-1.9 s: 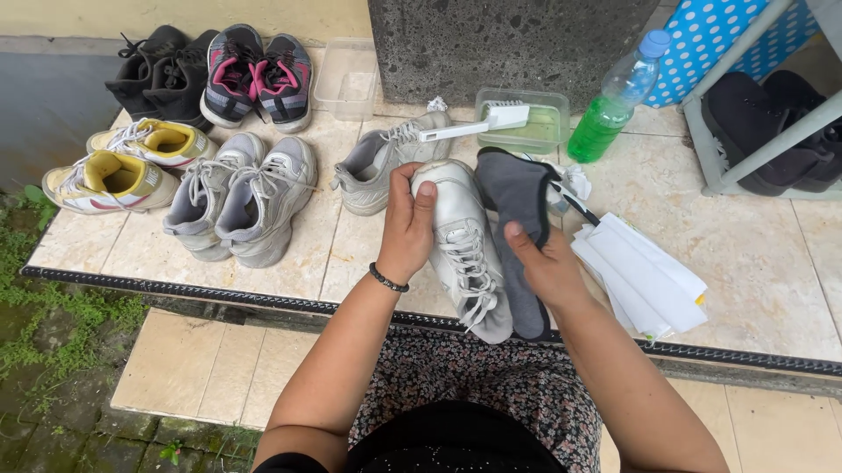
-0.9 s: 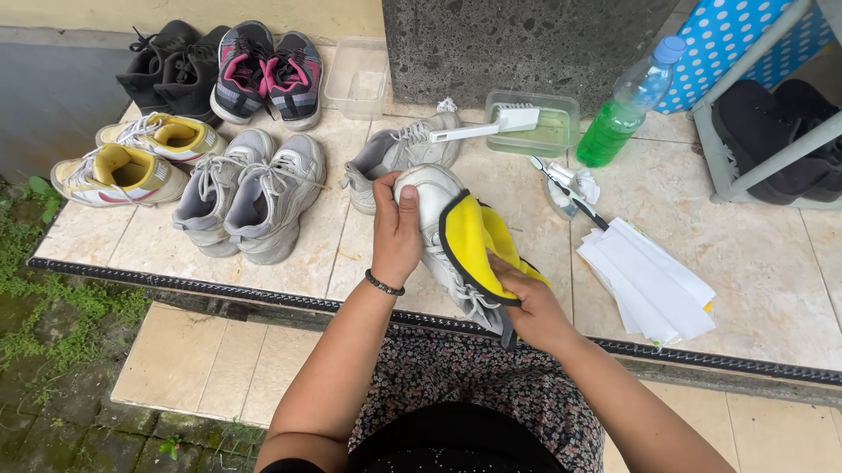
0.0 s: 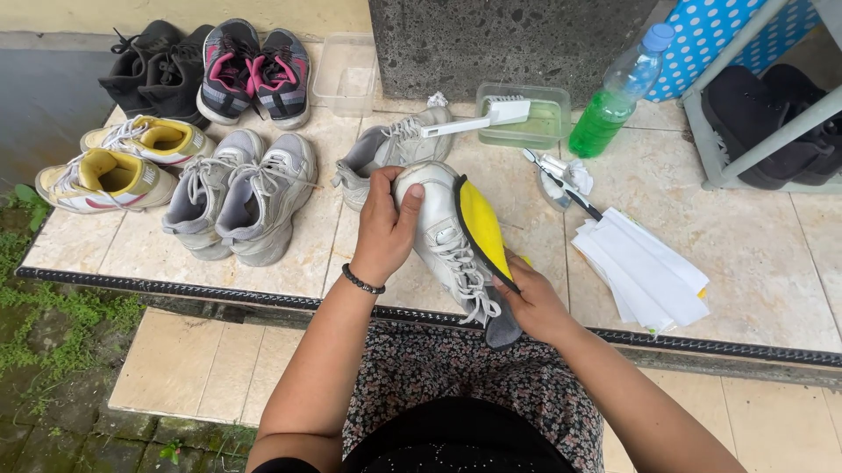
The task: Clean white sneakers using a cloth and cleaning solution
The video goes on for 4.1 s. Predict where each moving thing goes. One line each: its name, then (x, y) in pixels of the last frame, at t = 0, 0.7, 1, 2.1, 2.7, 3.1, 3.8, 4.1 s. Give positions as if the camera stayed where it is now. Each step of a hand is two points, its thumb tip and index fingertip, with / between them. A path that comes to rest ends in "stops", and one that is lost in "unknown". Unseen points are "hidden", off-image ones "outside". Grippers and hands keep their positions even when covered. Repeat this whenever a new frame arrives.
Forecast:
white sneaker: (445, 239) (467, 248) (469, 248) (468, 247) (441, 241) (458, 225) (459, 220) (442, 228)
yellow and grey cloth: (487, 247) (508, 244) (563, 267) (518, 204) (484, 209) (521, 210) (508, 267) (475, 253)
left hand: (415, 186)/(405, 173) (439, 185)/(436, 171) (426, 180)/(424, 167) (486, 183)/(486, 152) (439, 138)/(438, 134) (433, 133)/(433, 134) (422, 131)/(426, 133) (429, 132)/(434, 133)
right hand: (493, 274)/(485, 272) (519, 255)/(509, 264) (584, 231)/(574, 243) (482, 220)/(504, 193) (463, 248)/(453, 232) (513, 224)/(515, 213) (519, 242)/(520, 241) (476, 235)/(477, 247)

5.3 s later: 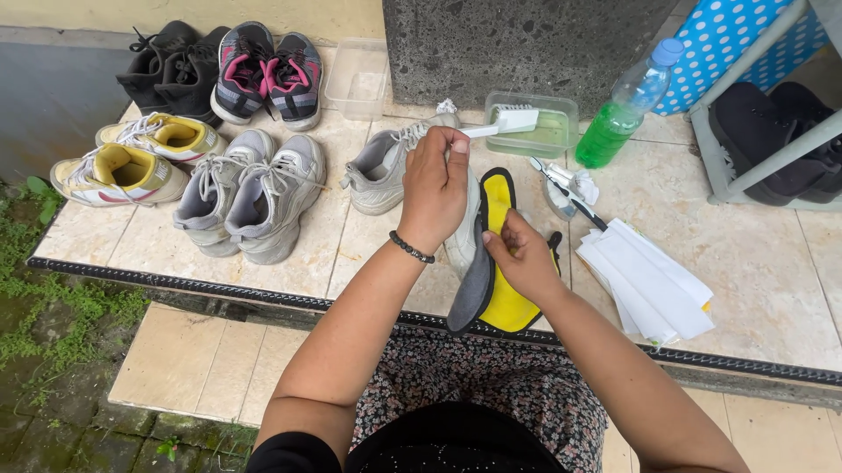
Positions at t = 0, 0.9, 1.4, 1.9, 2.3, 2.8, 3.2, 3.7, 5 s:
white sneaker: (464, 231) (455, 224) (443, 218) (443, 210) (455, 218) (452, 222) (453, 225) (448, 225) (463, 237)
yellow and grey cloth: (495, 263) (504, 283) (499, 279) (494, 253) (514, 279) (513, 257) (500, 282) (520, 258) (524, 280)
left hand: (459, 141)/(463, 141) (402, 139)/(415, 143) (389, 137)/(401, 141) (434, 140)/(422, 134) (410, 138)/(404, 134) (419, 154)/(409, 143) (420, 157)/(410, 145) (408, 159)/(401, 146) (423, 178)/(420, 168)
right hand: (491, 236)/(495, 247) (520, 255)/(528, 251) (498, 270)/(501, 261) (449, 253)/(462, 240) (525, 265)/(532, 254) (532, 221)/(535, 215) (513, 250)/(512, 242) (542, 231)/(541, 218) (515, 239)/(523, 238)

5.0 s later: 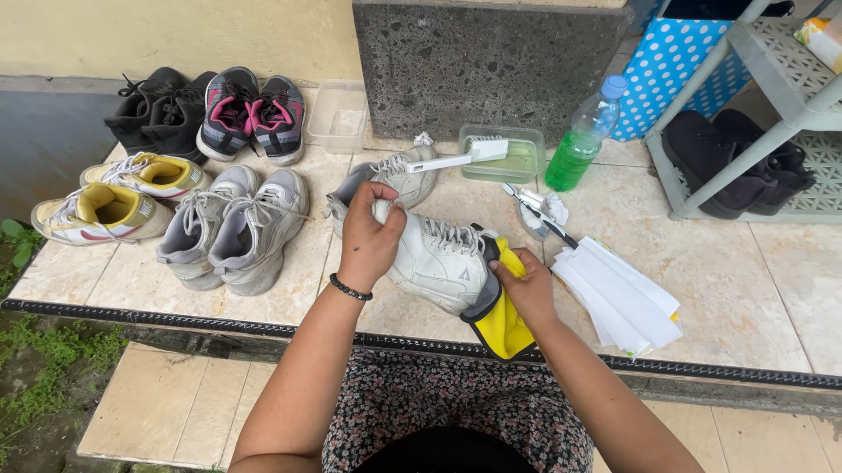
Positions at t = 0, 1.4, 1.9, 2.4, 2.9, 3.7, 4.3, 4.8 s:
white sneaker: (437, 260) (445, 266) (457, 270) (448, 267) (461, 285) (455, 281) (451, 282) (460, 290)
yellow and grey cloth: (500, 300) (483, 267) (505, 238) (482, 261) (487, 216) (509, 212) (517, 264) (490, 241)
left hand: (396, 207)/(393, 197) (453, 225)/(442, 195) (454, 221)/(447, 193) (441, 202)/(423, 190) (475, 227)/(460, 209) (464, 226)/(456, 209) (452, 232)/(447, 213) (461, 218)/(462, 210)
right hand: (489, 260)/(497, 259) (482, 255)/(475, 269) (526, 219)/(504, 219) (485, 275)/(472, 272) (495, 232)/(486, 239) (518, 234)/(508, 216) (529, 240)/(532, 237) (479, 247)/(488, 234)

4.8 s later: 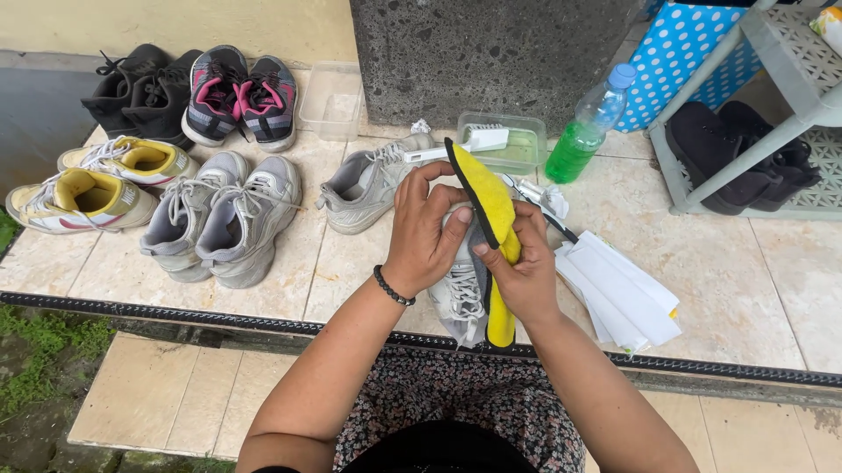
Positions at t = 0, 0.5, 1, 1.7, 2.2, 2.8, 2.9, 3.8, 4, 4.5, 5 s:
white sneaker: (460, 286) (463, 287) (463, 263) (457, 264) (458, 267) (455, 243) (459, 242) (461, 246) (456, 249) stops
yellow and grey cloth: (492, 234) (501, 240) (503, 252) (494, 244) (497, 240) (509, 269) (518, 263) (519, 269) (501, 258) (516, 273) (528, 273)
left hand: (463, 211)/(464, 202) (470, 201)/(477, 176) (450, 209)/(458, 173) (461, 202)/(465, 189) (458, 185)/(462, 173) (432, 176)/(435, 166) (429, 174)/(433, 163) (434, 179)/(436, 170) (447, 186)/(447, 174) (426, 181)/(430, 171) (416, 179)/(421, 170)
right hand: (480, 241)/(489, 227) (480, 249)/(496, 224) (493, 261)/(511, 253) (476, 238)/(484, 211) (464, 255)/(483, 220) (482, 276)/(490, 248) (495, 271)/(506, 245) (503, 266)/(515, 239) (469, 255)/(483, 221) (497, 272)/(505, 251) (517, 273)/(521, 247)

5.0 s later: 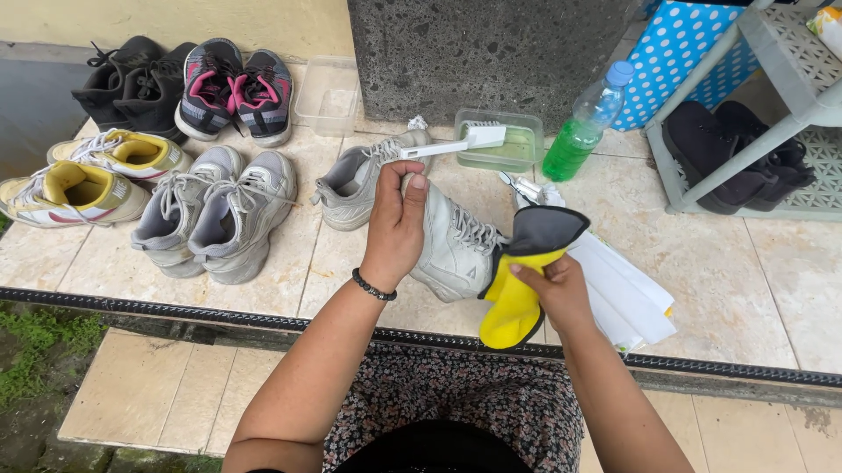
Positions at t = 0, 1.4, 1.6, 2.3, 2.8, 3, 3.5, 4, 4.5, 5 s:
white sneaker: (451, 244) (452, 268) (456, 258) (442, 263) (432, 251) (428, 248) (439, 251) (427, 244) (427, 242) (449, 240)
yellow and grey cloth: (525, 273) (485, 243) (496, 229) (484, 256) (540, 250) (483, 287) (504, 287) (539, 264) (501, 294) (486, 304)
left hand: (415, 176)/(420, 168) (451, 192)/(467, 189) (439, 189)/(457, 188) (467, 208)/(466, 197) (407, 189)/(406, 179) (434, 196)/(428, 183) (427, 188)/(421, 180) (390, 170)/(390, 162) (401, 171)/(395, 165) (437, 178)/(428, 163)
right hand: (514, 273)/(519, 247) (472, 231)/(488, 228) (484, 216)/(503, 211) (485, 221)/(496, 225) (570, 215)/(577, 218) (471, 260)/(485, 256) (519, 259)/(524, 240) (583, 244)/(576, 234) (512, 270)/(517, 259) (474, 275)/(490, 250)

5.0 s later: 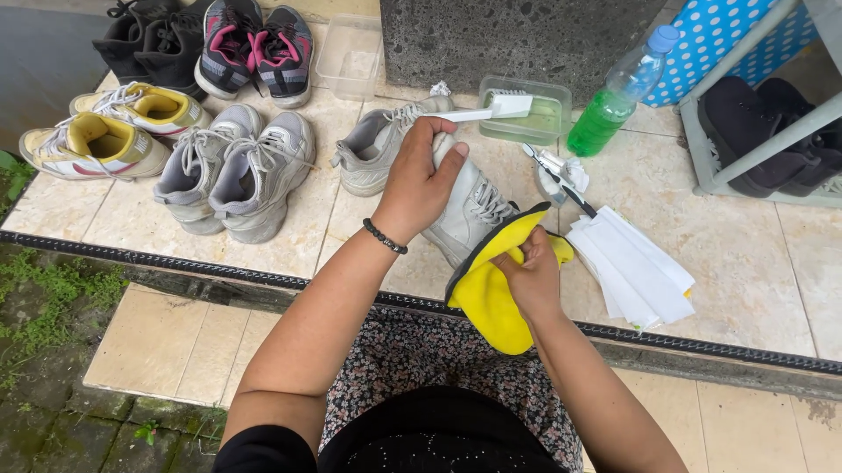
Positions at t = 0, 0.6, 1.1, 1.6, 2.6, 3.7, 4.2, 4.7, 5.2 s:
white sneaker: (468, 208) (451, 210) (440, 211) (439, 199) (448, 205) (457, 209) (451, 176) (454, 243) (463, 236)
yellow and grey cloth: (500, 276) (536, 272) (541, 277) (508, 314) (480, 318) (491, 319) (484, 310) (523, 316) (520, 281)
left hand: (461, 142)/(451, 126) (416, 131)/(417, 121) (394, 140)/(397, 127) (406, 135)/(406, 128) (442, 163)/(417, 144) (452, 156)/(427, 134) (493, 246)/(493, 218) (464, 219)/(464, 215) (463, 225)/(465, 221)
right hand: (490, 246)/(508, 222) (539, 252)/(552, 226) (570, 240)/(576, 219) (494, 272)/(493, 251) (487, 248)/(481, 239) (503, 252)/(501, 248) (508, 247)/(502, 232) (537, 240)/(538, 213) (485, 234)/(489, 213)

